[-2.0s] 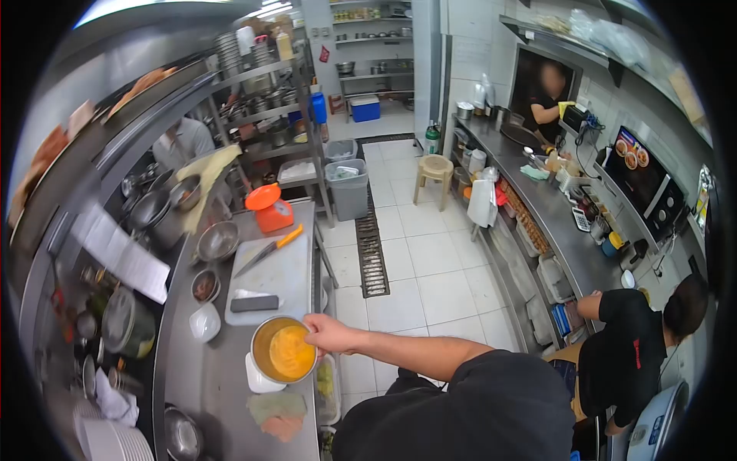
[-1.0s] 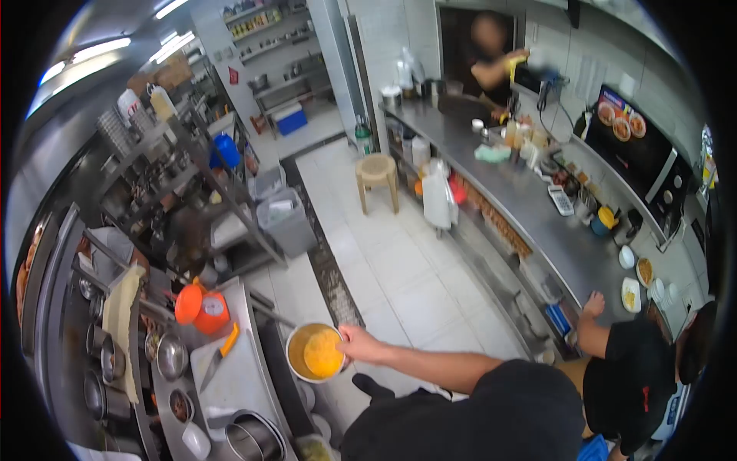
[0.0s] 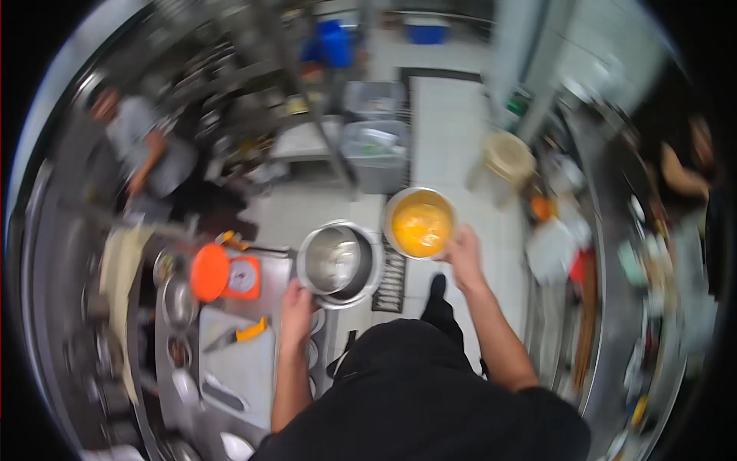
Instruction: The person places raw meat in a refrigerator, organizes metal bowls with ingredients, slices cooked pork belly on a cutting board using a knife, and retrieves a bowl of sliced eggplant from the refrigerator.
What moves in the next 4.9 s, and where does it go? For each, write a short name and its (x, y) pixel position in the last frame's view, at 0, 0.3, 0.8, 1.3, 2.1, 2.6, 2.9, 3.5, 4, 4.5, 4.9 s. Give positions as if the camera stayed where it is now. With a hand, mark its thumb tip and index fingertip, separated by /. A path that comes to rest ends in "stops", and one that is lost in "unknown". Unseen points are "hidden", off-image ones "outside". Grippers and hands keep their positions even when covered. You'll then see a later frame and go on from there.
steel pot with yellow residue: (420, 224) (437, 175) (442, 110) (449, 56) (458, 19) (479, 15) (478, 5) outside (477, 12) (468, 6) (468, 7)
steel bowl with nested pot: (339, 264) (364, 190) (368, 107) (382, 39) (394, 5) outside outside outside outside stops
left hand: (311, 283)/(317, 281) (340, 211)/(344, 212) (354, 117)/(355, 121) (371, 41)/(372, 42) (389, 4)/(390, 6) outside outside outside outside outside outside
right hand: (446, 239)/(450, 237) (461, 167)/(466, 164) (453, 91)/(456, 90) (451, 35)/(451, 33) (455, 0)/(457, 0) outside outside outside outside/(478, 1) outside outside

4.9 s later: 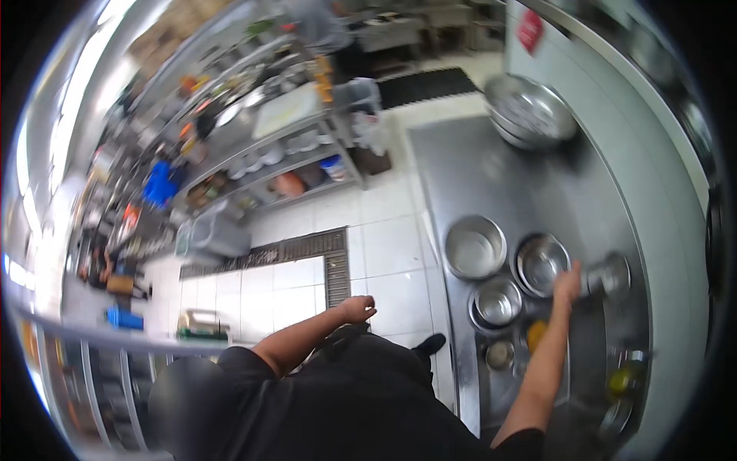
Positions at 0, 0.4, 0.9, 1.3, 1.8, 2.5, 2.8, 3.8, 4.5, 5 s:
shallow steel bowl: (542, 264) (551, 251) (363, 184) (327, 237) (206, 216) (169, 236) (145, 241) (123, 204) (130, 202) hidden
left hand: (374, 311)/(370, 307) (291, 339)/(289, 347) (258, 330)/(260, 337) (232, 307)/(238, 313) (213, 312)/(217, 315) (150, 292)/(153, 294) (154, 298)/(158, 302) (129, 284)/(131, 286) (129, 279)/(131, 281) (116, 249)/(118, 250)
right hand: (565, 271)/(575, 262) (574, 239)/(584, 231) (386, 184)/(390, 176) (327, 226)/(333, 224) (205, 208)/(206, 206) (170, 235)/(172, 235) (144, 236)/(145, 236) (123, 205)/(125, 204) (130, 199)/(132, 198) (129, 203)/(130, 201)

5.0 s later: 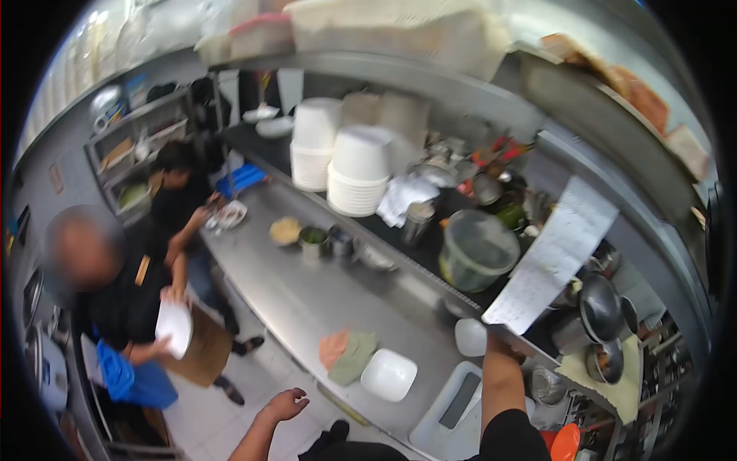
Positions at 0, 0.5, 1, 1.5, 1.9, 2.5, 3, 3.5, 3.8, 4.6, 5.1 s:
cooked pork belly piece: hidden (626, 72) (602, 73) (592, 61) outside (489, 441) stops
knife with orange handle: (505, 441) (505, 441) (505, 441) (505, 441) (506, 437) (509, 431) (509, 444) (497, 448) (501, 453) (492, 453) (483, 437)
left hand: (307, 403)/(302, 397) outside (646, 101)/(597, 66) (607, 84)/(586, 61) (587, 6)/(579, 10) (484, 453)/(510, 433) (480, 456)/(489, 426) stops
right hand: (483, 308)/(490, 305) (489, 370)/(493, 367) (507, 438)/(510, 432) (629, 418)/(637, 405) (563, 447)/(569, 436) (508, 459)/(524, 446) outside outside outside outside outside

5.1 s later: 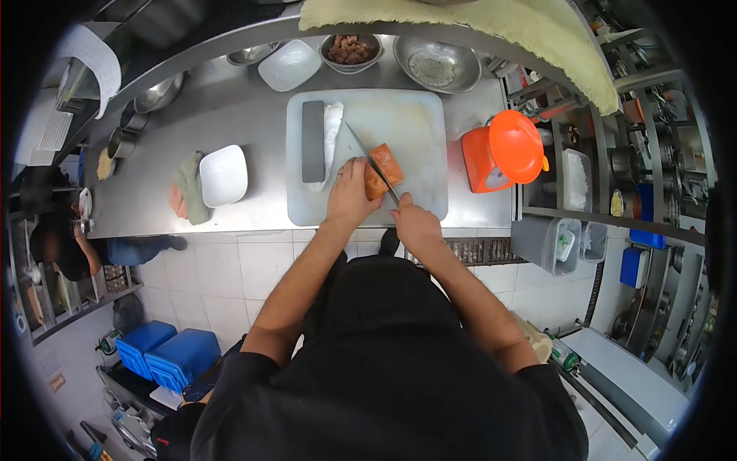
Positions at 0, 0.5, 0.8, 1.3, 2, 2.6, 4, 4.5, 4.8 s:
shallow steel bowl: (252, 52) (252, 52) (252, 52) (252, 52) (252, 52) (252, 52) (252, 52) (252, 52) (222, 74)
cooked pork belly piece: (381, 171) (386, 168) (385, 167) (381, 166) (373, 181) (375, 177) (385, 174) (360, 169) (361, 168)
knife with orange handle: (378, 171) (403, 180) (407, 185) (383, 160) (385, 187) (390, 205) (432, 163) stops
left hand: (380, 197)/(365, 162) (391, 189)/(375, 151) (389, 188)/(374, 151) (388, 188)/(374, 150) (374, 209)/(352, 170) (371, 203)/(356, 168) (383, 202)/(379, 147) (331, 203)/(335, 156) (231, 81)/(222, 77)
right hand: (395, 213)/(408, 208) (425, 224)/(441, 217) (428, 227)/(442, 218) (401, 202)/(413, 195) (409, 237)/(424, 227) (409, 255)/(423, 244) (394, 161)/(406, 153) (353, 192)/(374, 142) (354, 184)/(384, 140)

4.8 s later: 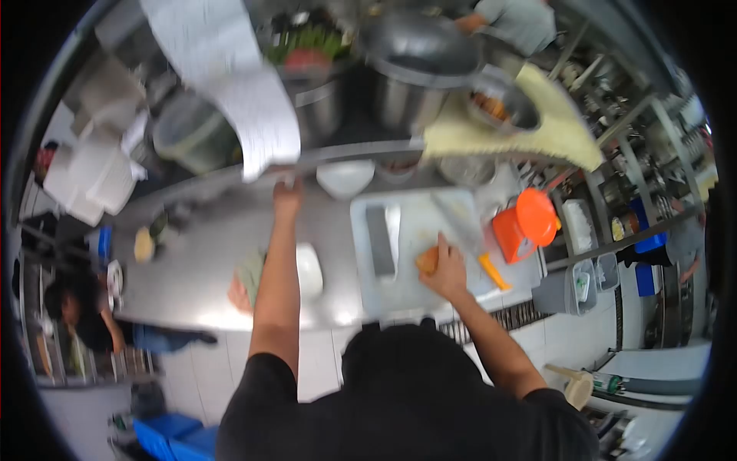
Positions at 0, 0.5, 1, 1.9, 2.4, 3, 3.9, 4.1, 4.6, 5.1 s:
shallow steel bowl: (283, 175) hidden hidden hidden hidden hidden hidden (416, 126) stops
cooked pork belly piece: (430, 259) hidden hidden hidden hidden hidden hidden (418, 126) stops
left hand: (299, 183)/(285, 179) (282, 176)/(277, 179) (299, 125)/(299, 127) (428, 133)/(424, 130) unknown
right hand: (424, 273)/(445, 234) (369, 172)/(380, 143) (410, 205)/(421, 179) (502, 369)/(519, 358) unknown

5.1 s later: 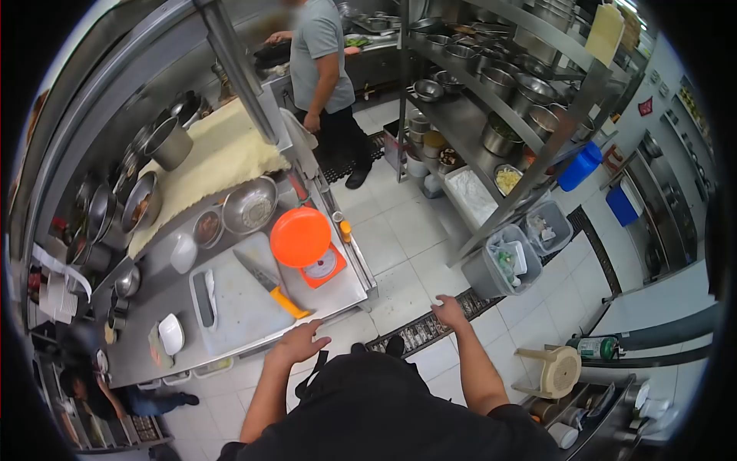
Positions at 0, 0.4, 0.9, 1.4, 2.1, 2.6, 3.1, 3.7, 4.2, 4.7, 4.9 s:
small steel mixing bowl: hidden hidden hidden hidden hidden hidden (458, 94) (258, 355) (204, 366) (180, 371) (173, 370)
left hand: (328, 341)/(321, 322) (321, 343)/(312, 326) (344, 311)/(335, 298) (402, 255)/(386, 262) (420, 357)/(417, 363) (400, 338)/(394, 347) (368, 355)/(370, 361) (236, 377)/(251, 355) (202, 383)/(204, 378) (178, 384)/(185, 380) (170, 384)/(176, 379)
right hand: (432, 307)/(437, 300) (414, 283)/(419, 272) (465, 181)/(470, 178) (458, 101)/(461, 101) (454, 89)/(455, 86) (455, 76)/(457, 73) (458, 103)/(460, 105) (294, 359)/(280, 346) (245, 202)/(247, 193) (280, 184)/(282, 175) (282, 185)/(283, 176)

